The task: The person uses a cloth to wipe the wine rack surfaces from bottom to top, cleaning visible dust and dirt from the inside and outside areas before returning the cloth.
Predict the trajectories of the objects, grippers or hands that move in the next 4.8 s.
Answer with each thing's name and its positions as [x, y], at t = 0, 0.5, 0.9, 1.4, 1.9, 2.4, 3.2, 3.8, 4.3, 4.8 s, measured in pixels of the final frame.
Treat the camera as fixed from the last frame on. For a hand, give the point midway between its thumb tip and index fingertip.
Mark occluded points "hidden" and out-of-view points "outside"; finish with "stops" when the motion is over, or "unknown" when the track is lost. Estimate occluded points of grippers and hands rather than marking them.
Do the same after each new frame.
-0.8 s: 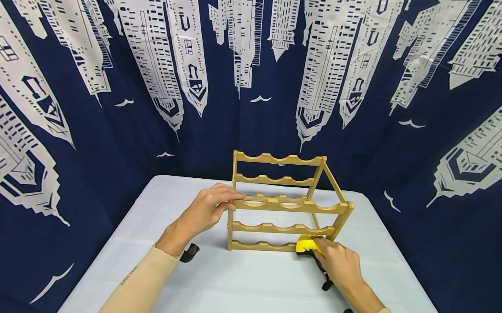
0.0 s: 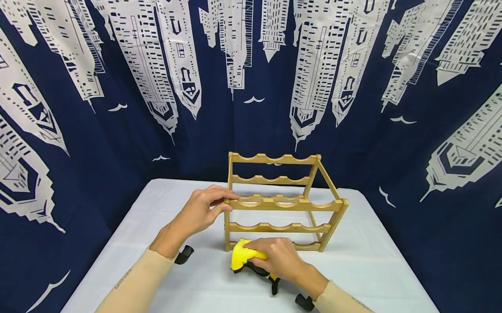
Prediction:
yellow and black cloth: [247, 258] [234, 262] [249, 259] [270, 256] [299, 255] [318, 254] [292, 257] [275, 254] [262, 252] [233, 244]
right hand: [253, 254] [239, 257] [254, 253] [277, 252] [307, 251] [326, 253] [299, 255] [288, 251] [269, 245] [243, 239]

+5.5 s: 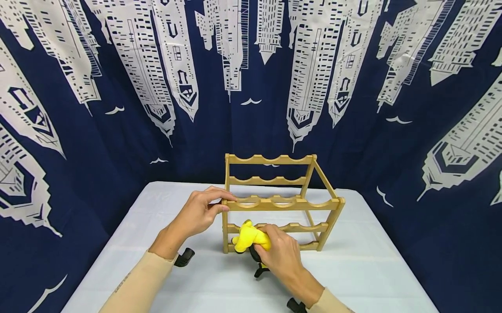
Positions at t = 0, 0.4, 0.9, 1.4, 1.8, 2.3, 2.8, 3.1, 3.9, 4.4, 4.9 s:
yellow and black cloth: [251, 240] [283, 238] [319, 239] [317, 237] [271, 239] [235, 230] [232, 235] [237, 235] [279, 234] [296, 230] [318, 229]
right hand: [262, 238] [293, 238] [332, 240] [328, 236] [282, 234] [243, 223] [240, 230] [247, 232] [286, 231] [304, 227] [326, 227]

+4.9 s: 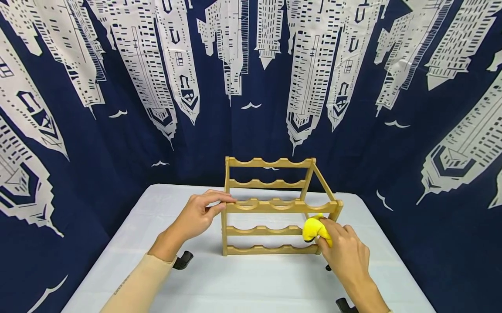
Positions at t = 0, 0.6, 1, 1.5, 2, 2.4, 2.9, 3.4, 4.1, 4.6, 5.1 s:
yellow and black cloth: [316, 231] [294, 236] [249, 225] [231, 214] [246, 220] [250, 217] [273, 214] [288, 215] [322, 215] [353, 219] [352, 225]
left hand: [237, 203] [234, 204] [232, 204] [230, 205] [230, 206] [230, 207] [230, 206] [231, 208] [234, 208] [234, 207] [225, 200]
right hand: [325, 229] [302, 231] [258, 219] [241, 212] [254, 217] [261, 213] [281, 210] [298, 211] [335, 211] [363, 210] [360, 220]

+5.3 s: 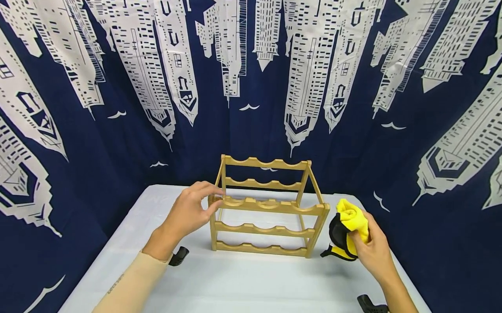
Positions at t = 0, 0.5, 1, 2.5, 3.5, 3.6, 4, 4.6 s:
wooden wine rack: [266, 206] [266, 206] [265, 206] [251, 207] [237, 205] stops
yellow and black cloth: [347, 229] [336, 231] [335, 234] [321, 245] [282, 244] [280, 244] [277, 245] [280, 255]
left hand: [230, 199] [289, 202] [326, 208] [307, 215] [279, 219] [278, 219] [277, 220] [259, 219]
right hand: [355, 220] [342, 219] [343, 221] [329, 230] [293, 228] [290, 228] [281, 238] [279, 246]

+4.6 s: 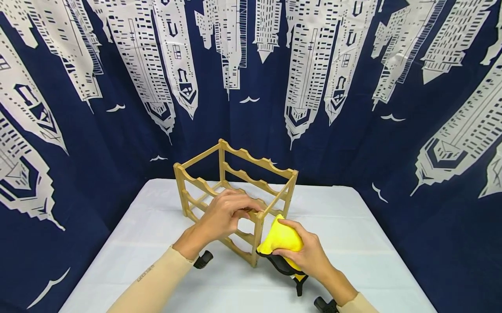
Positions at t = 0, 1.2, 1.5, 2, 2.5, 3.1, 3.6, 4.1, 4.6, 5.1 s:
yellow and black cloth: [282, 246] [258, 266] [258, 254] [259, 240] [258, 259] [262, 272] [284, 262] [301, 257] [313, 253] [317, 251]
left hand: [261, 211] [260, 215] [260, 214] [260, 214] [263, 216] [270, 217] [267, 223] [260, 227] [239, 224] [203, 213]
right hand: [281, 237] [261, 258] [263, 247] [264, 233] [259, 255] [261, 268] [280, 255] [296, 244] [309, 238] [314, 234]

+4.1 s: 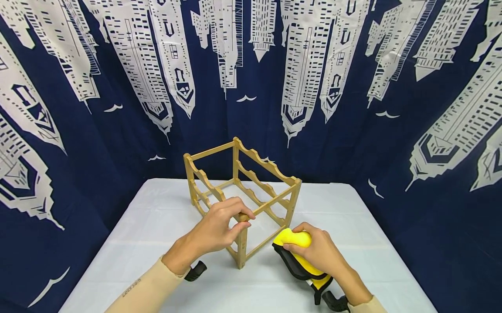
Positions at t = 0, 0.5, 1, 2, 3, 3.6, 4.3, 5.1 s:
wooden wine rack: [239, 197] [239, 196] [227, 194] [221, 192] stops
yellow and black cloth: [298, 253] [311, 248] [314, 246] [250, 234] [190, 226] [190, 241] [198, 249] [215, 251]
left hand: [257, 223] [236, 220] [201, 211] [187, 202] [185, 200] stops
right hand: [293, 240] [306, 234] [310, 230] [254, 232] [196, 219] [196, 240] [206, 247] [221, 245]

